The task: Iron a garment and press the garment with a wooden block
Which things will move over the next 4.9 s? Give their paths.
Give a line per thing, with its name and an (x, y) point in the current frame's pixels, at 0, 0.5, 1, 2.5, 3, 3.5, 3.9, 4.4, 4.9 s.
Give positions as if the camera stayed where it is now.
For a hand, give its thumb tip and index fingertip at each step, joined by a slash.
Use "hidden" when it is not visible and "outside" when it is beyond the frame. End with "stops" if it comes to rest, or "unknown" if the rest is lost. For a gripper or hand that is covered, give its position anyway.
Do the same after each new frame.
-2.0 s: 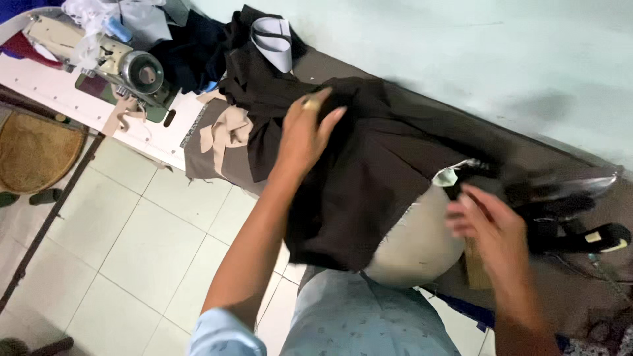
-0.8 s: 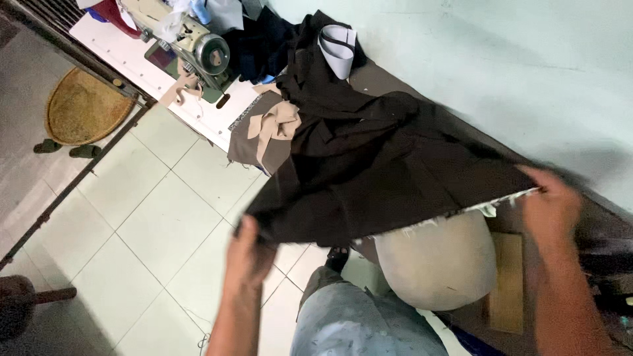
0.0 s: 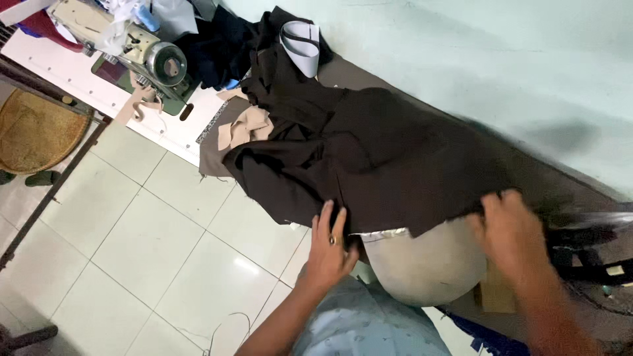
dark brown garment: (371, 163) (363, 86) (354, 138) (359, 147) (375, 155) (364, 155) (354, 147) (335, 110) (320, 144)
left hand: (356, 242)/(343, 210) (251, 54)/(261, 41) (323, 207)/(329, 184) (398, 176)/(395, 164) (407, 133)/(396, 132) (393, 104)/(381, 103) (323, 153)/(321, 127) (305, 175)/(307, 168) (323, 206)/(332, 187)
right hand: (472, 219)/(486, 214) (459, 92)/(477, 87) (486, 204)/(491, 216) (386, 225)/(408, 180) (415, 203)/(446, 176) (437, 157)/(459, 135) (446, 134)/(443, 160) (433, 37)/(435, 29) (430, 128)/(417, 113)

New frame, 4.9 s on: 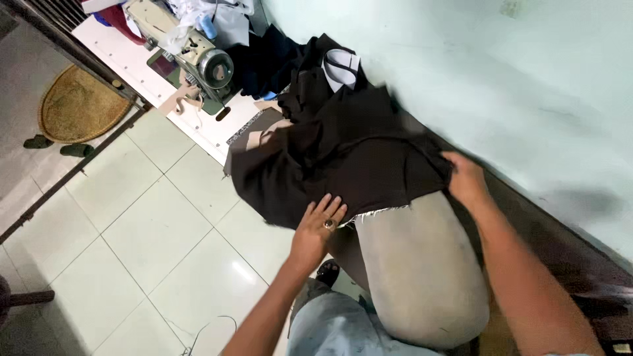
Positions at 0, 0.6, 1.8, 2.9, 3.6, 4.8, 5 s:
dark brown garment: (341, 163) (367, 182) (368, 168) (369, 179) (353, 181) stops
steam iron: (603, 307) (603, 307) (603, 307) (603, 307) (580, 275) (409, 154) (418, 168)
left hand: (334, 222)/(346, 206) (339, 264)/(346, 244) (352, 224)/(352, 195) (420, 166)/(419, 145) (374, 236)/(347, 215) (452, 285)/(441, 240) (456, 288)/(440, 239)
right hand: (450, 167)/(440, 151) (488, 214)/(483, 202) (444, 177)/(445, 161) (377, 307)/(388, 257) (573, 254)/(593, 266) (387, 137)/(389, 132) (399, 150)/(397, 146)

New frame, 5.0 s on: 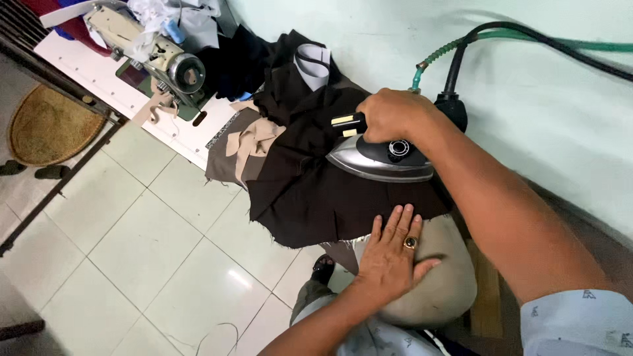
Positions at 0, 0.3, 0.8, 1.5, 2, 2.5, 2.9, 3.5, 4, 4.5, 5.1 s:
steam iron: (392, 150) (405, 168) (410, 200) (398, 168) (403, 132) (437, 169) (455, 188) (375, 146) (379, 119) (386, 154) (388, 217)
left hand: (438, 262)/(420, 217) (436, 272)/(426, 238) (379, 280)/(353, 241) (375, 207)/(346, 178) (376, 203)/(346, 179) (373, 200)/(343, 178) (374, 200)/(344, 178) (365, 209)/(339, 185) (367, 210)/(341, 187) (359, 215)/(337, 191) (333, 238)/(312, 214)
right hand: (371, 135)/(370, 131) (384, 154)/(383, 151) (391, 187)/(395, 186) (361, 129)/(398, 132) (380, 79)/(410, 109) (416, 113)/(448, 152) (437, 133)/(464, 168) (346, 98)/(377, 107) (353, 69)/(383, 84) (353, 105)/(387, 131) (338, 193)/(374, 183)

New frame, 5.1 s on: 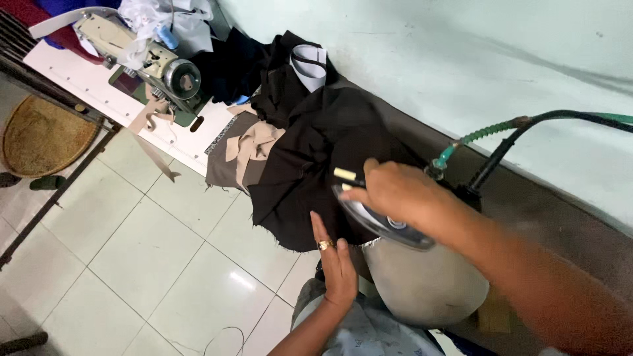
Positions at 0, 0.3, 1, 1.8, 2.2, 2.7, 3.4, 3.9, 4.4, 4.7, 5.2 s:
steam iron: (393, 218) (381, 233) (415, 162) (402, 130) (404, 128) (487, 227) (567, 234) (562, 231) stops
wooden block: (496, 311) (496, 311) (496, 311) (496, 311) (496, 311) (496, 311) (496, 311) (530, 248) (339, 162) (358, 119) (401, 145)
left hand: (338, 240)/(315, 217) (344, 240)/(318, 213) (383, 215)/(354, 190) (383, 217)/(351, 191) (383, 217)/(354, 191) (383, 218)/(357, 191) (385, 217)/(358, 190) (378, 218)/(354, 191) (357, 200)/(333, 173) (389, 195)/(359, 167) (386, 194)/(360, 169)
right hand: (341, 196)/(375, 183) (342, 224)/(376, 213) (384, 110)/(421, 128) (370, 82)/(402, 106) (373, 83)/(407, 108) (448, 197)/(482, 199) (553, 257)/(563, 250) (503, 250)/(536, 221) (353, 182)/(357, 154) (361, 129)/(383, 108) (406, 149)/(422, 132)

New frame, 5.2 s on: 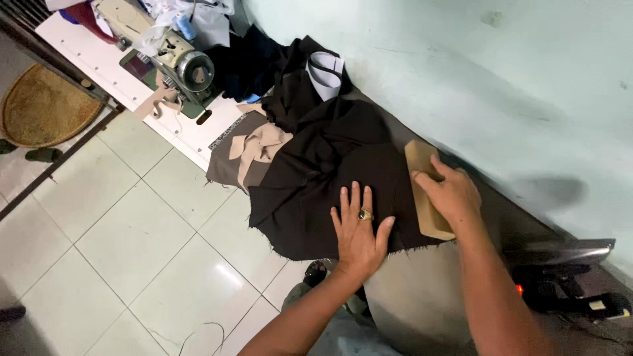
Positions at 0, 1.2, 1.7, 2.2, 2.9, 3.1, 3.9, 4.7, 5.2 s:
dark brown garment: (341, 173) (341, 173) (341, 173) (341, 173) (341, 173) (341, 173) (342, 181) (368, 178) (374, 192)
wooden block: (428, 190) (384, 174) (367, 245) (420, 214) (454, 245) (397, 228) (490, 289) hidden hidden
left hand: (391, 218)/(367, 188) (379, 218)/(354, 187) (338, 233)/(333, 197) (384, 213)/(362, 184) (376, 212)/(355, 188) (362, 240)/(339, 214) (344, 264)/(323, 236) (466, 288)/(472, 253) (412, 234)/(377, 203)
right hand: (416, 175)/(433, 158) (367, 159)/(389, 136) (363, 243)/(352, 218) (385, 195)/(411, 170) (429, 216)/(457, 193) (381, 219)/(399, 185) (483, 278)/(491, 255) (472, 277)/(473, 279) (456, 229)/(471, 250)

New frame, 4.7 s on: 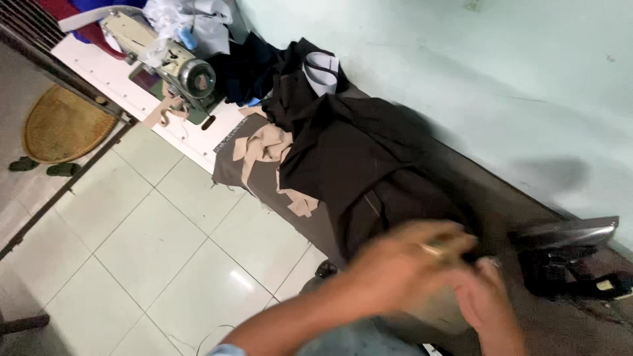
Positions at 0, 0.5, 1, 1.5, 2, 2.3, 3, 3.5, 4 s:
dark brown garment: (366, 173) (374, 183) (399, 161) (400, 49) (375, 144) (364, 137) (388, 178) (390, 160) (377, 158)
left hand: (452, 266)/(459, 233) (404, 221)/(369, 193) (314, 151)/(315, 179) (303, 19)/(290, 12) (330, 162)/(328, 171) (285, 156)/(291, 165) (341, 222)/(338, 240) (394, 147)/(386, 143) (332, 209)/(329, 214)
right hand: (476, 267)/(477, 268) (451, 216)/(470, 238) (498, 167)/(500, 154) (606, 35)/(589, 14) (471, 179)/(446, 189) (446, 155)/(430, 169) (467, 248)/(460, 255) (371, 241)/(379, 203) (363, 257)/(367, 214)

